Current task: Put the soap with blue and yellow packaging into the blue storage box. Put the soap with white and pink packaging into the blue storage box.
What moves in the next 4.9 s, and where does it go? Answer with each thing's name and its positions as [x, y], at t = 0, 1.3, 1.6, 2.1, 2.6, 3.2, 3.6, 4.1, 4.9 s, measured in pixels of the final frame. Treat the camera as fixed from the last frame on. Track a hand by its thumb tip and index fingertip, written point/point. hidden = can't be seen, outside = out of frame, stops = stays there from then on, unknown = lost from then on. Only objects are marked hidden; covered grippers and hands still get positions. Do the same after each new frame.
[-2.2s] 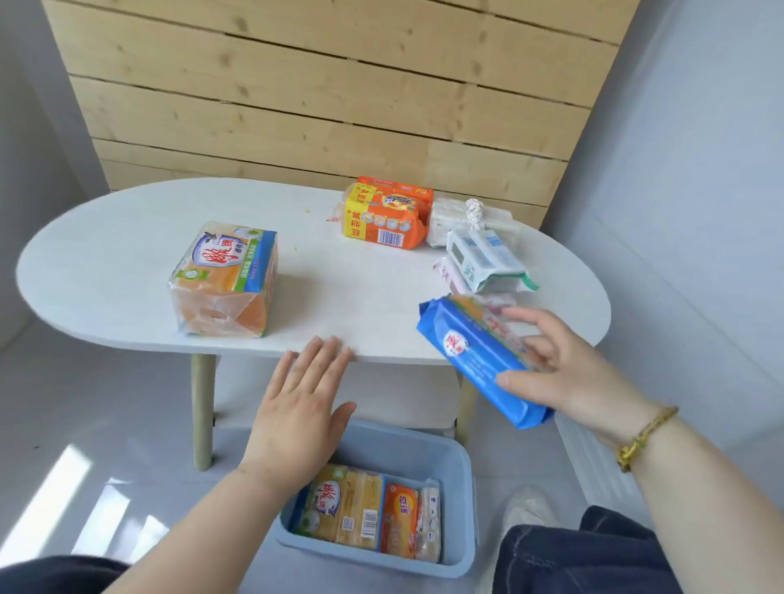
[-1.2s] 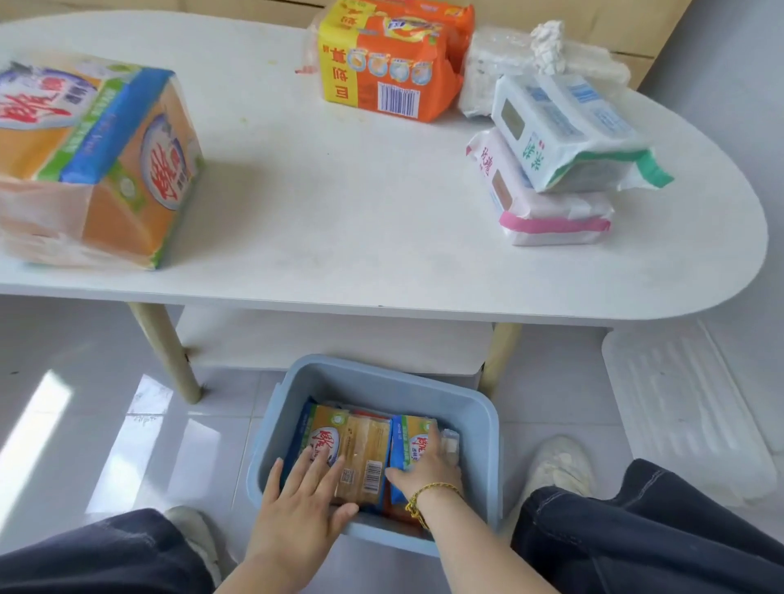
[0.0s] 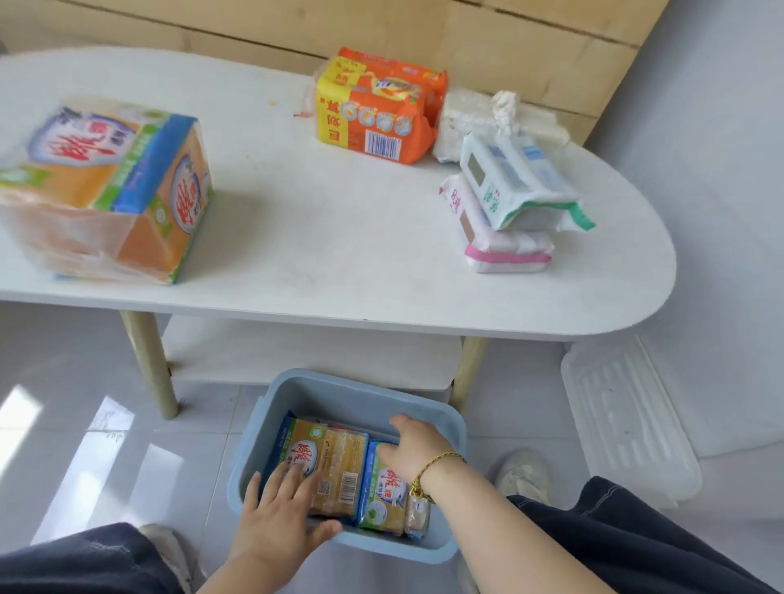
white and green soap pack: [518, 181] [504, 166] [480, 166] [384, 424] [334, 408] [327, 410] [332, 411] stops
left hand: [357, 505]/[323, 456] [321, 282]/[302, 300] [317, 328]/[314, 329] [272, 418]/[273, 378] [247, 439]/[267, 377] stops
right hand: [379, 437]/[389, 415] [482, 166]/[490, 161] [469, 179]/[483, 145] [397, 439]/[380, 405] [344, 439]/[338, 405] [356, 451]/[331, 393] [351, 448]/[336, 397] [308, 449]/[289, 401] [360, 399]/[340, 375]

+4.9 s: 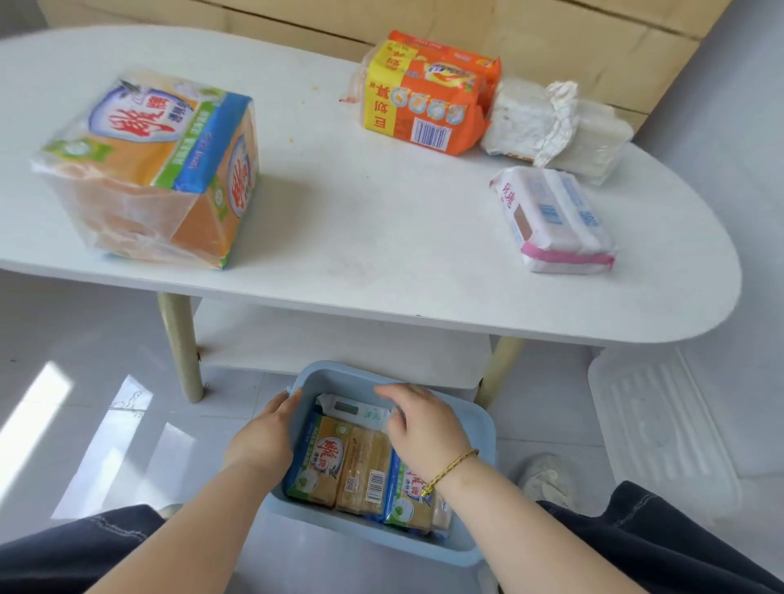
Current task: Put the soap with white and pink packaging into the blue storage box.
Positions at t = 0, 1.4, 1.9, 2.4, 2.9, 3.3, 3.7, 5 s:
white and pink soap pack: [552, 219] [538, 222] [469, 432] [431, 411] [427, 425] [416, 424] [422, 430] [422, 430]
left hand: [273, 432]/[294, 375] [362, 385]/[366, 304] [317, 434]/[302, 380] [314, 447]/[298, 398] [319, 445]/[302, 400] [322, 447]/[304, 400] [322, 446]/[304, 401] [308, 415]/[307, 378]
right hand: [393, 400]/[372, 373] [521, 212]/[526, 202] [473, 460]/[468, 411] [445, 413]/[439, 386] [422, 502]/[421, 458] [417, 430]/[405, 398] [429, 462]/[432, 410] [389, 436]/[370, 415]

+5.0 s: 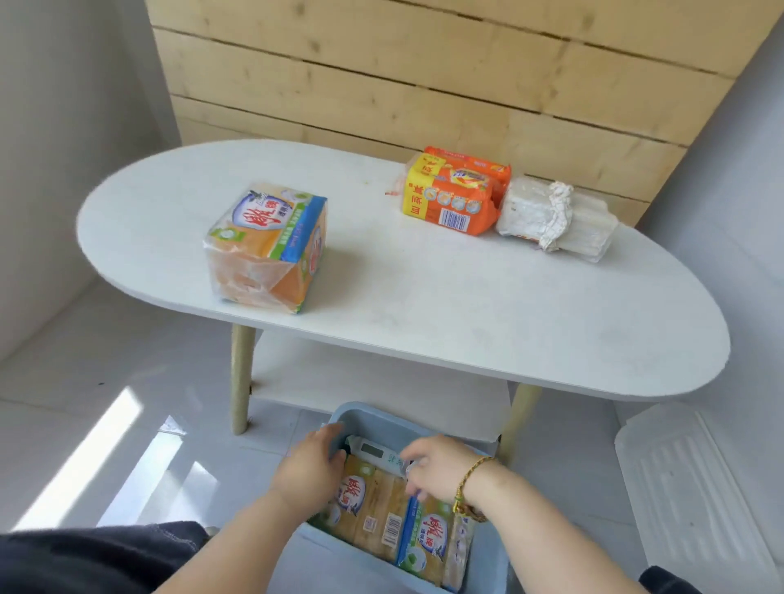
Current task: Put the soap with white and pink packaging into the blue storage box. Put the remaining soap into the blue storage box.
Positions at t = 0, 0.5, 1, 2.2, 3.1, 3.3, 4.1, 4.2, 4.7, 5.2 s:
large yellow soap multipack: [267, 245] [267, 245] [277, 247] [371, 480] [349, 491] [345, 492] [350, 483] stops
white soap in clear wrap: [557, 217] [557, 217] [557, 217] [557, 217] [557, 217] [557, 217] [557, 217] [557, 217] [554, 213] [547, 232]
left hand: [340, 441]/[341, 410] [196, 228]/[190, 205] [189, 219]/[265, 224] [379, 457]/[373, 449] [335, 498]/[346, 438] [330, 468]/[338, 423] [414, 352]/[417, 353] [396, 309]/[401, 305] [400, 278]/[395, 251] [400, 278]/[393, 256]
right hand: [408, 465]/[393, 448] [293, 228]/[354, 206] [232, 223]/[294, 192] [353, 477]/[406, 423] [335, 505]/[355, 448] [338, 511]/[356, 452] [450, 384]/[432, 370] [503, 339]/[486, 325] [536, 228]/[560, 161] [529, 237]/[539, 191]

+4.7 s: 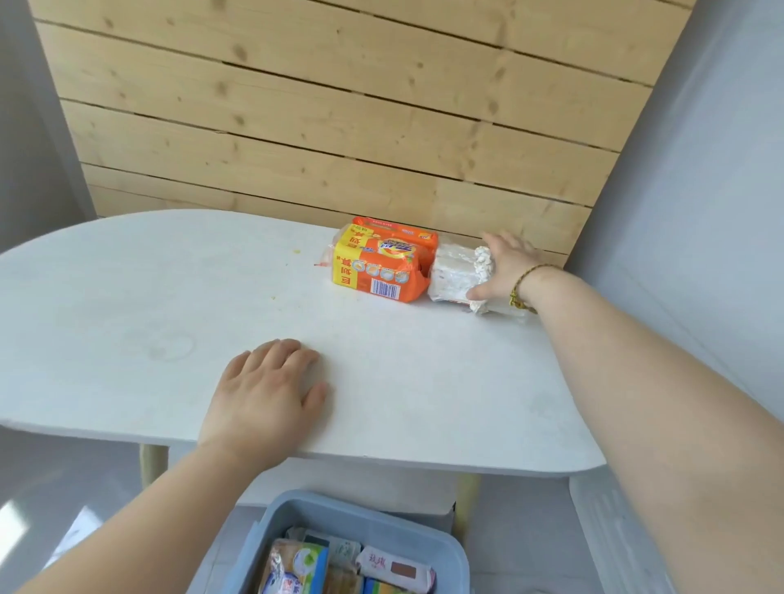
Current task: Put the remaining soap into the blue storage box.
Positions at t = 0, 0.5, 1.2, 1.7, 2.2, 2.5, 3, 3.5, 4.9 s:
white soap in clear wrap: [480, 278] [476, 295] [500, 434] outside outside outside outside outside outside
left hand: [325, 364]/[321, 333] [326, 364]/[320, 337] [299, 480]/[308, 441] [270, 573]/[275, 521] [281, 593]/[273, 535] outside/[277, 547] outside/[277, 547] outside/[280, 544] [277, 341]/[271, 309]
right hand: [464, 295]/[480, 230] [459, 303]/[465, 255] [472, 446]/[488, 336] outside/[456, 503] [386, 593]/[448, 544] outside/[438, 563] outside/[354, 570] [360, 587]/[375, 553] [357, 280]/[378, 229]

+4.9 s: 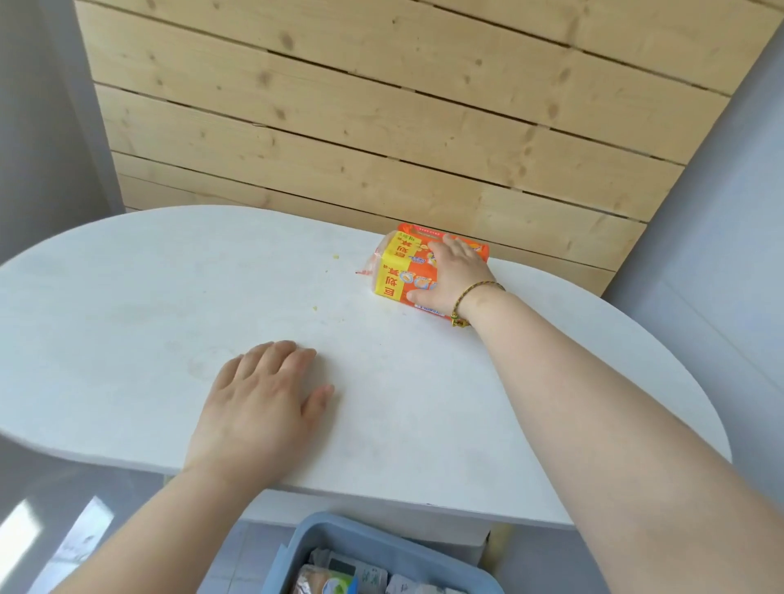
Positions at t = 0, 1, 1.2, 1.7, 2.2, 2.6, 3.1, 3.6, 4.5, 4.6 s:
orange and yellow Tide soap pack: [419, 274] [457, 365] [472, 432] outside outside outside outside outside outside outside
left hand: [328, 363]/[319, 325] [298, 392]/[297, 350] [307, 516]/[309, 471] [279, 588]/[283, 545] outside/[255, 579] outside/[254, 581] outside/[254, 580] outside/[256, 576] [319, 382]/[311, 348] [308, 372]/[310, 328]
right hand: [404, 294]/[426, 238] [445, 395]/[464, 296] [470, 496]/[479, 361] outside/[416, 582] outside/[414, 551] outside/[396, 572] [323, 593]/[336, 543] outside/[338, 552] [510, 325]/[517, 286] [479, 318]/[491, 272]

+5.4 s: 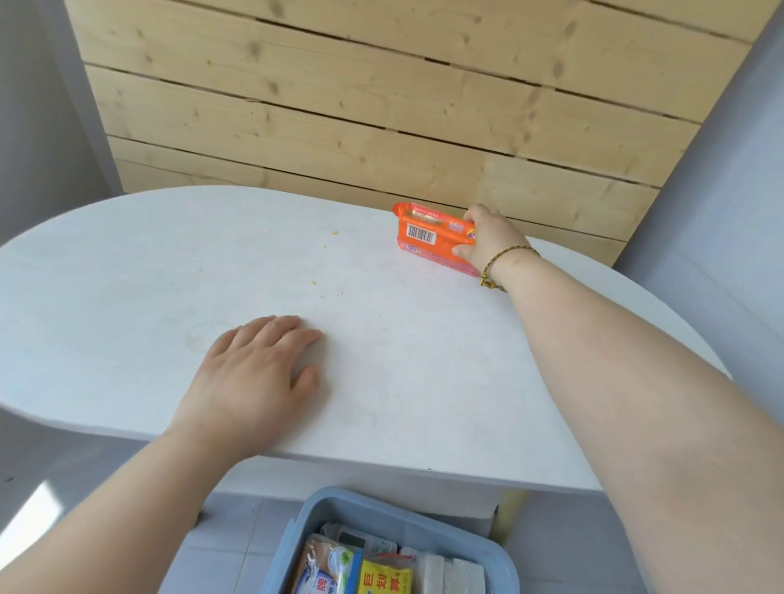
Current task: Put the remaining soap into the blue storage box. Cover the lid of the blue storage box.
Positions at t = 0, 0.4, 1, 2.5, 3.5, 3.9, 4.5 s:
small orange soap bar: [437, 239] [462, 301] [396, 547] [363, 530] [363, 530] [363, 530] hidden
translucent white box lid: [708, 588] [708, 588] [708, 588] [708, 588] [686, 554] outside outside
left hand: [312, 347]/[323, 307] [273, 495]/[298, 435] [285, 582]/[280, 530] outside/[409, 532] outside/[533, 587] outside/[538, 562] outside/[393, 585]
right hand: [453, 246]/[462, 218] [490, 323]/[497, 287] [422, 560]/[424, 519] outside/[580, 542] outside outside outside

